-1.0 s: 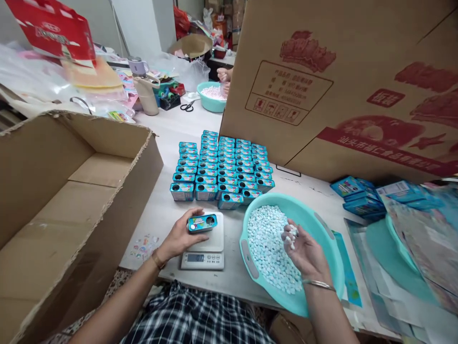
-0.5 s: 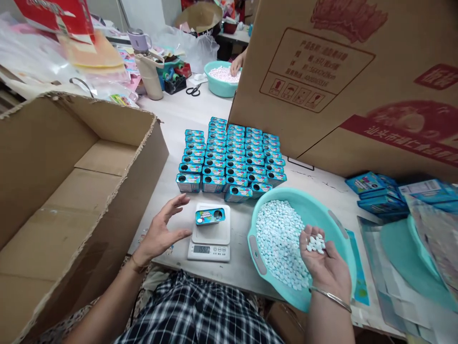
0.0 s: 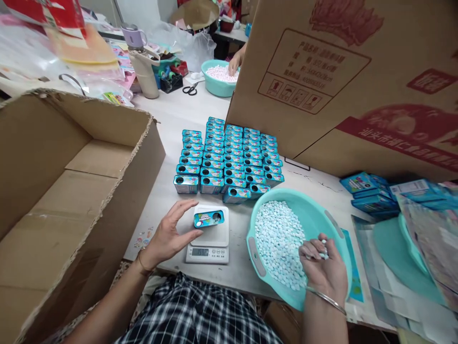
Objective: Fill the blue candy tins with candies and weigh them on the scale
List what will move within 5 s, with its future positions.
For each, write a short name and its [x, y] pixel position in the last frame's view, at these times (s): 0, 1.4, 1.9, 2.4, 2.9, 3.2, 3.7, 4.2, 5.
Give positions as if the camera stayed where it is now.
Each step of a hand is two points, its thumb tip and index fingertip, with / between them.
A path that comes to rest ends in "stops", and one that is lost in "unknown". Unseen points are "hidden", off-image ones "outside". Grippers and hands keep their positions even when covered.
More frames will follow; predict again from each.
blue candy tin: [209, 219] [311, 231] [269, 217] [209, 221] stops
handful of pale blue candies: [320, 250] hidden [301, 238] [319, 248] [317, 244] hidden hidden hidden hidden
left hand: [199, 228]/[199, 203] [299, 233]/[331, 220] [265, 224]/[268, 206] [205, 232]/[198, 202] [175, 219]/[177, 194] [192, 227]/[189, 199] [208, 234]/[205, 205] [203, 234]/[200, 206] [199, 236]/[195, 208]
right hand: [326, 238]/[324, 240] [309, 223]/[309, 221] [305, 229]/[309, 224] [325, 236]/[323, 234] [325, 236]/[318, 240] [310, 228]/[303, 231] [223, 217]/[221, 222] [223, 215]/[224, 207] [261, 210]/[259, 202]

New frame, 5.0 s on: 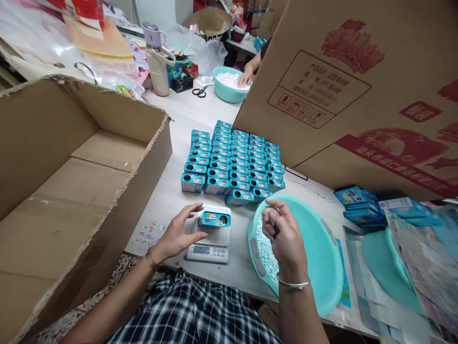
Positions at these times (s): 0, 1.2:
blue candy tin: [215, 220] [170, 202]
left hand: [205, 233]/[203, 206] [178, 205]/[166, 189]
right hand: [269, 212]/[267, 204] [264, 220]/[259, 218]

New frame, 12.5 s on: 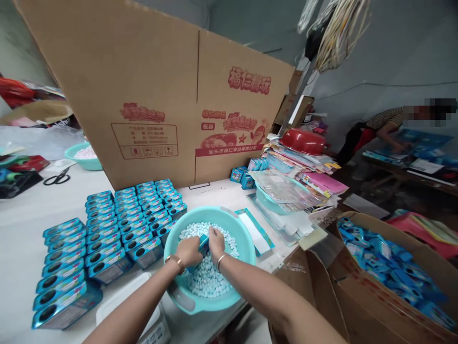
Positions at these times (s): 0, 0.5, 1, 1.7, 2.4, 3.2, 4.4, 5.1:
blue candy tin: [199, 237] [201, 232] [200, 246] [200, 244] [204, 245] [182, 281] [113, 313] [117, 311]
handful of pale blue candies: hidden hidden hidden hidden hidden hidden [222, 244] [147, 265]
right hand: [210, 225]/[211, 232] [213, 207]/[212, 212] [214, 216]/[211, 223] [212, 214]/[208, 221] [216, 214]/[208, 222] [221, 231]/[215, 234] [217, 235]/[220, 236] [147, 245]/[148, 251]

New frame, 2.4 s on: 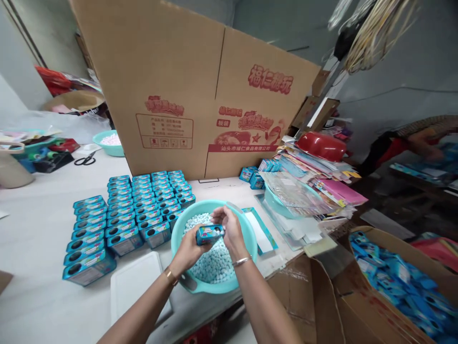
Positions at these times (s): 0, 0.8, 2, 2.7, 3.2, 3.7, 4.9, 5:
blue candy tin: [210, 234] [188, 260] [126, 279] [128, 278] [136, 275] [124, 278] stops
handful of pale blue candies: hidden hidden [226, 236] [158, 242] [128, 256] hidden [206, 229] [203, 231]
left hand: [212, 243]/[212, 229] [198, 270]/[197, 250] [35, 339]/[35, 324] [135, 286]/[125, 259] [140, 276]/[134, 263] [123, 289]/[112, 263] [114, 293]/[109, 268] [127, 286]/[121, 261]
right hand: [223, 206]/[215, 213] [226, 223]/[221, 226] [222, 228]/[225, 229] [159, 225]/[159, 230] [136, 245]/[129, 250] [180, 223]/[181, 226] [207, 222]/[206, 225] [204, 223]/[204, 226]

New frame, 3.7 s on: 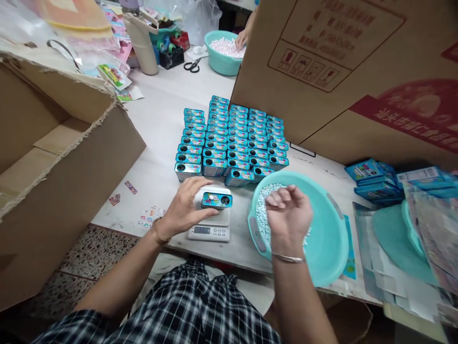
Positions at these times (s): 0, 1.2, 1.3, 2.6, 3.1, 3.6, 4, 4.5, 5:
blue candy tin: [217, 201] [217, 202] [218, 201] [216, 202] [218, 204] [218, 204] [226, 204] [187, 211] [178, 185]
handful of pale blue candies: hidden [304, 209] [302, 210] [267, 194] [275, 198] [293, 208] hidden hidden hidden
left hand: [217, 211]/[214, 184] [211, 209]/[212, 187] [220, 210]/[221, 187] [224, 215]/[222, 188] [205, 202]/[206, 186] [210, 200]/[213, 198] [229, 199]/[231, 199] [186, 202]/[191, 187] [183, 175]/[176, 174]
right hand: [290, 189]/[290, 192] [312, 204]/[306, 205] [310, 203]/[305, 205] [271, 187]/[271, 185] [279, 194]/[281, 191] [301, 201]/[302, 195] [315, 212]/[314, 207] [310, 214]/[303, 208] [303, 218]/[295, 210]

